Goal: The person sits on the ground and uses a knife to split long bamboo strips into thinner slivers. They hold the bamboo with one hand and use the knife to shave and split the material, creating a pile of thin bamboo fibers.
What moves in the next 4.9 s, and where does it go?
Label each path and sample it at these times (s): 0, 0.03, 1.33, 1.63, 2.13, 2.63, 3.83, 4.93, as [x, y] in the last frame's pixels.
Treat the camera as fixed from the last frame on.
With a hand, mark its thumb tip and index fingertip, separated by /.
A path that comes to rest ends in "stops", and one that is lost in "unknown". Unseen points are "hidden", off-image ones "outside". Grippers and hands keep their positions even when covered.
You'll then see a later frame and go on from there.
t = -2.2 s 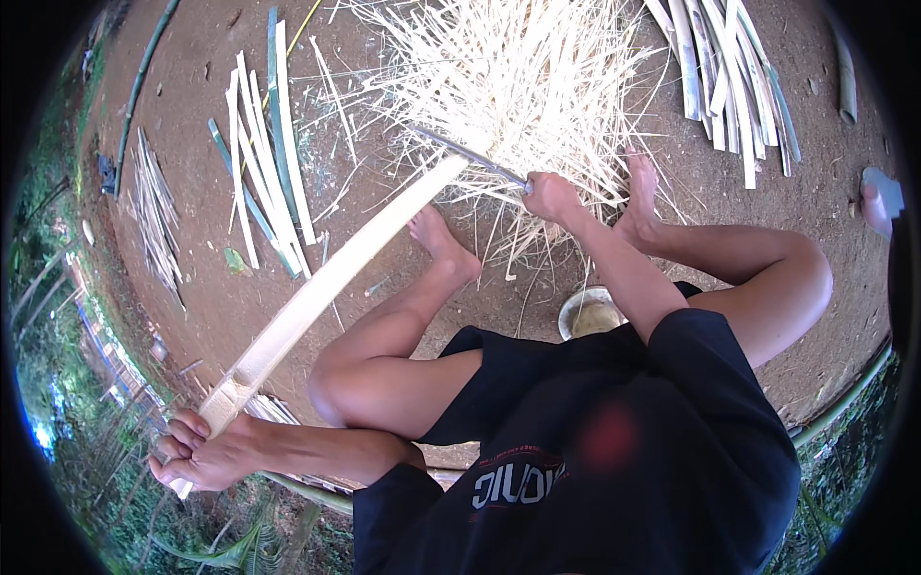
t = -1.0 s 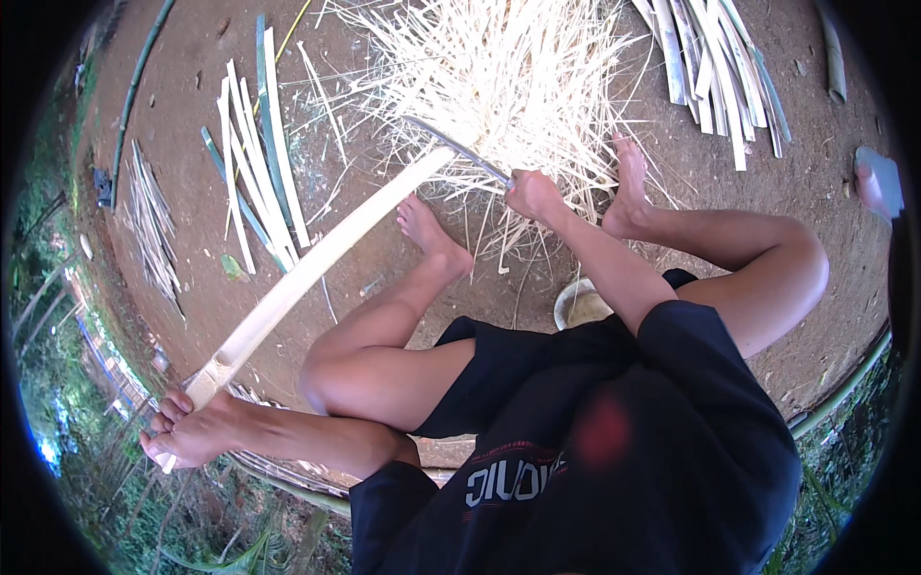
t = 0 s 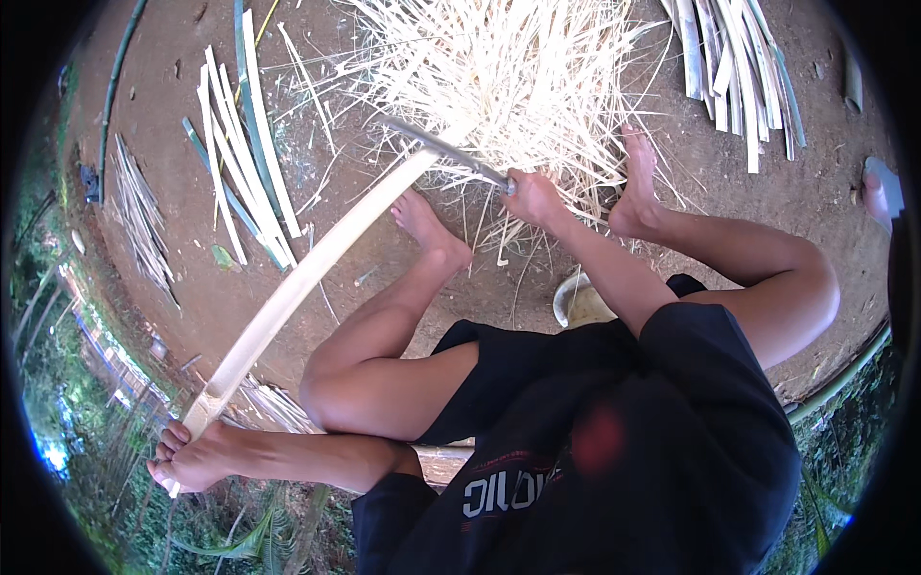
long bamboo strip: [302, 280] [302, 277] [279, 288] [272, 301] [271, 279] [264, 261] [265, 309] [290, 321]
machete knife with orange handle: [463, 158] [472, 150] [333, 301] [353, 262] [423, 186] [517, 136] [458, 173] [340, 287]
left hand: [148, 462]/[148, 454] [149, 463]/[148, 456] [152, 492]/[158, 436] [164, 498]/[172, 447] [153, 476]/[164, 430] [134, 455]/[133, 406] [160, 509]/[165, 464] [179, 544]/[184, 505]
right hand: [510, 192]/[515, 183] [514, 185]/[519, 178] [429, 304]/[425, 283] [447, 284]/[442, 263] [498, 220]/[499, 209] [548, 173]/[555, 171] [519, 205]/[522, 195] [441, 288]/[435, 264]

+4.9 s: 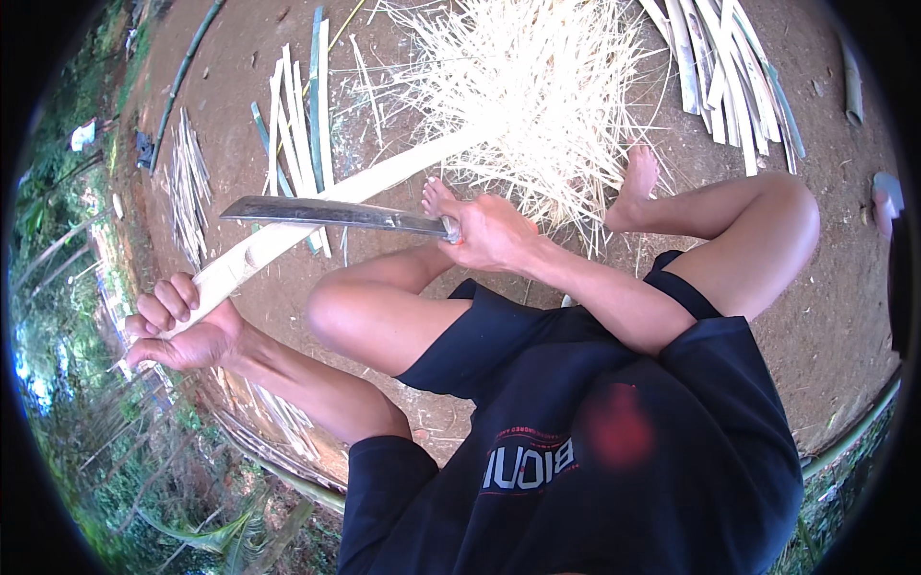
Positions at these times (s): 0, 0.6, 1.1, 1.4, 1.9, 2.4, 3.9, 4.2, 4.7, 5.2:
long bamboo strip: [324, 203] [310, 213] [311, 220] [318, 207] [300, 223] [313, 215] [322, 207] [289, 220] [179, 229] [492, 100]
machete knife with orange handle: [367, 217] [486, 153] [484, 162] [544, 154] [383, 213] [465, 169] [514, 156] [536, 149] [520, 167] [560, 187]
left hand: [128, 368]/[157, 332] [130, 362]/[160, 331] [133, 358]/[162, 329] [129, 346]/[157, 310] [130, 338]/[155, 326] [138, 334]/[160, 327] [138, 316]/[154, 314] [94, 388]/[113, 394] unknown
right hand: [452, 231]/[450, 215] [525, 195]/[530, 189] [531, 193]/[536, 188] [558, 190]/[569, 195] [467, 228]/[466, 216] [517, 207]/[519, 199] [555, 192]/[562, 186] [548, 190]/[563, 181] [471, 184]/[478, 177] [488, 155]/[488, 178]

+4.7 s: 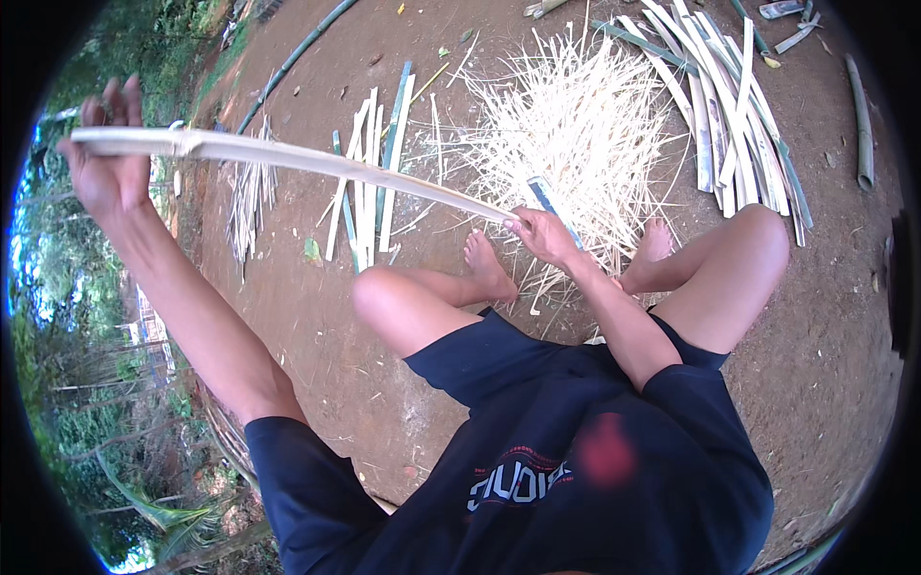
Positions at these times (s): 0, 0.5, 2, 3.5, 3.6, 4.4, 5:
long bamboo strip: [309, 160] [539, 158] [384, 113] [406, 168] [409, 166] [391, 170] [387, 177]
machete knife with orange handle: [554, 216] [583, 235] [567, 209] [486, 187] [511, 188] [578, 205] [424, 212]
left hand: [71, 129]/[108, 88] [510, 287]/[519, 236] [239, 82]/[253, 83] [269, 179]/[268, 168] [268, 180]/[268, 170] [241, 188]/[241, 181] [216, 202]/[245, 186]
right hand: [513, 221]/[520, 219] [529, 199]/[528, 219] [578, 235]/[585, 244] [536, 248]/[540, 238] [545, 243]/[550, 235] [589, 239]/[595, 237] [501, 261]/[501, 244]

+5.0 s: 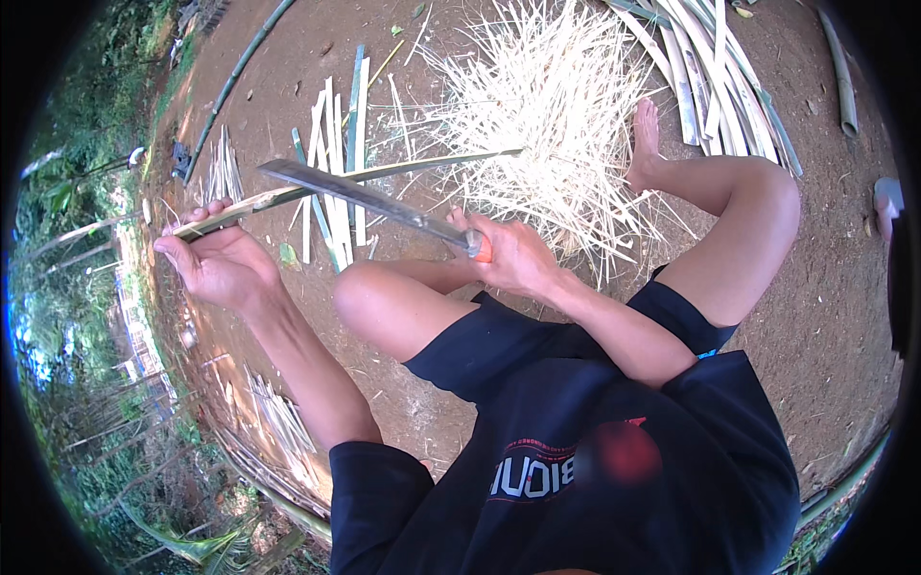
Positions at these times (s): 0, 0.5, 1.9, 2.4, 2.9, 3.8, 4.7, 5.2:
long bamboo strip: [340, 178] [353, 176] [352, 185] [357, 189] [358, 184] [359, 184] [354, 209] [349, 208]
machete knife with orange handle: [389, 208] [508, 174] [414, 201] [466, 183] [446, 193] [522, 187] [354, 237] [437, 205]
left hand: [154, 250]/[181, 224] [157, 254]/[183, 232] [147, 251]/[188, 250] [158, 257]/[193, 257] [156, 252]/[182, 255] [156, 230]/[174, 237] [148, 309]/[198, 283] [145, 302]/[193, 276]
right hand: [483, 249]/[479, 230] [539, 220]/[543, 214] [492, 244]/[490, 227] [509, 234]/[515, 223] [514, 231]/[516, 221] [560, 220]/[563, 215] [453, 267]/[453, 242] [505, 243]/[513, 233]

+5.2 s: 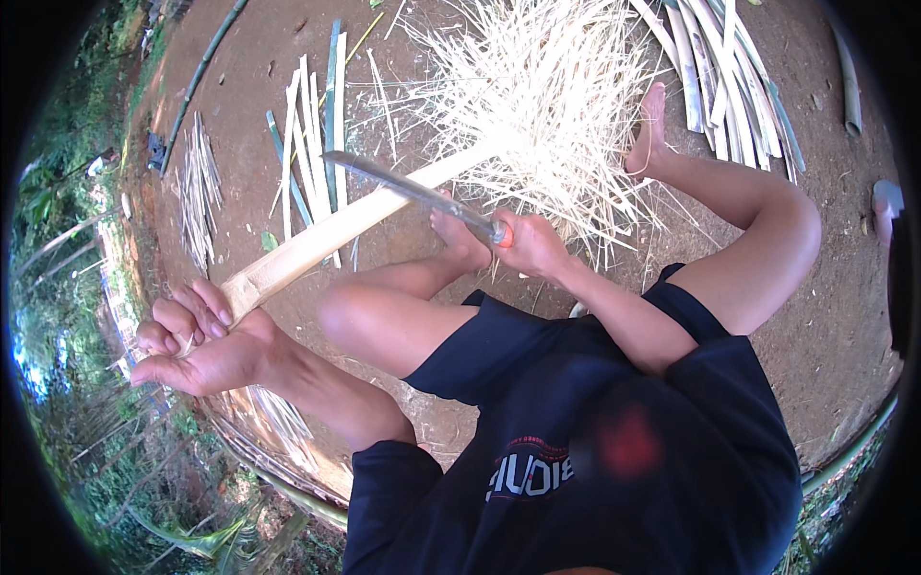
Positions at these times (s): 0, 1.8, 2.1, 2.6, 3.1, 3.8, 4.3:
long bamboo strip: [334, 230] [334, 227] [334, 245] [341, 248] [337, 234] [320, 222] [324, 243]
machete knife with orange handle: [429, 197] [549, 173] [394, 225] [430, 222] [480, 184] [531, 164] [335, 243]
left hand: [124, 378]/[168, 335] [147, 353]/[176, 352] [154, 369]/[205, 380] [160, 375]/[209, 385] [148, 359]/[192, 366] [144, 335]/[168, 325] [154, 367]/[181, 338]
right hand: [503, 237]/[511, 226] [563, 209]/[568, 211] [473, 266]/[479, 248] [511, 261]/[515, 252] [534, 227]/[537, 221] [541, 204]/[549, 207] [433, 282]/[438, 259]

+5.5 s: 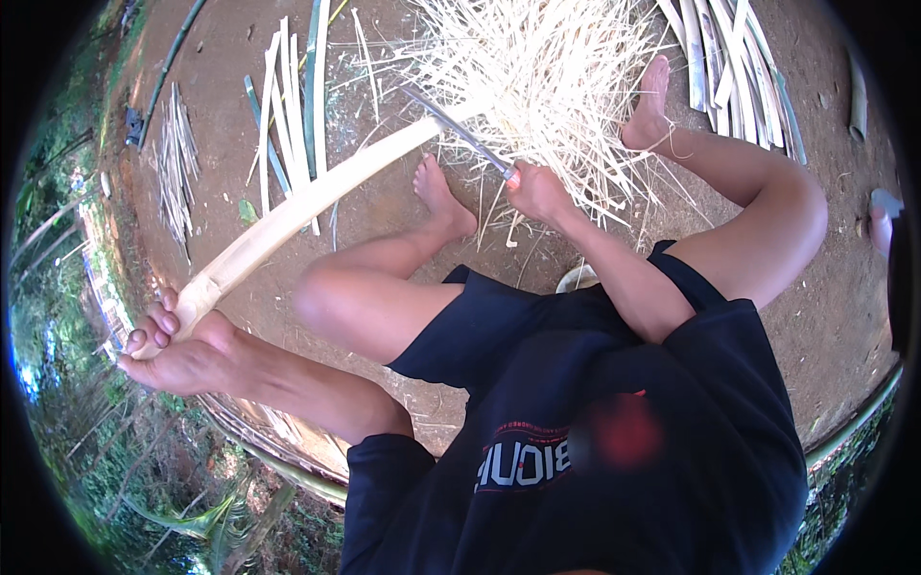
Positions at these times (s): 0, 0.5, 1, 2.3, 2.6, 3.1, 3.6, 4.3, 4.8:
long bamboo strip: [299, 210] [305, 196] [298, 187] [299, 186] [293, 177] [286, 157] [289, 168] [284, 188] [267, 166]
machete knife with orange handle: [469, 139] [508, 135] [404, 168] [481, 122] [475, 136] [530, 130] [481, 139] [529, 131] [422, 147]
left hand: [123, 364]/[143, 340] [115, 345]/[131, 332] [123, 326]/[134, 310] [112, 317]/[129, 314] [106, 293]/[120, 289] [101, 262]/[112, 258] [97, 275]/[114, 270] [108, 311]/[124, 300] [78, 300]/[98, 268]
right hand: [510, 189]/[515, 182] [536, 172]/[542, 170] [481, 200]/[480, 187] [516, 164]/[518, 156] [520, 162]/[527, 161] [553, 166]/[558, 166] [520, 176]/[523, 172] [564, 167]/[570, 166] [462, 200]/[471, 188]

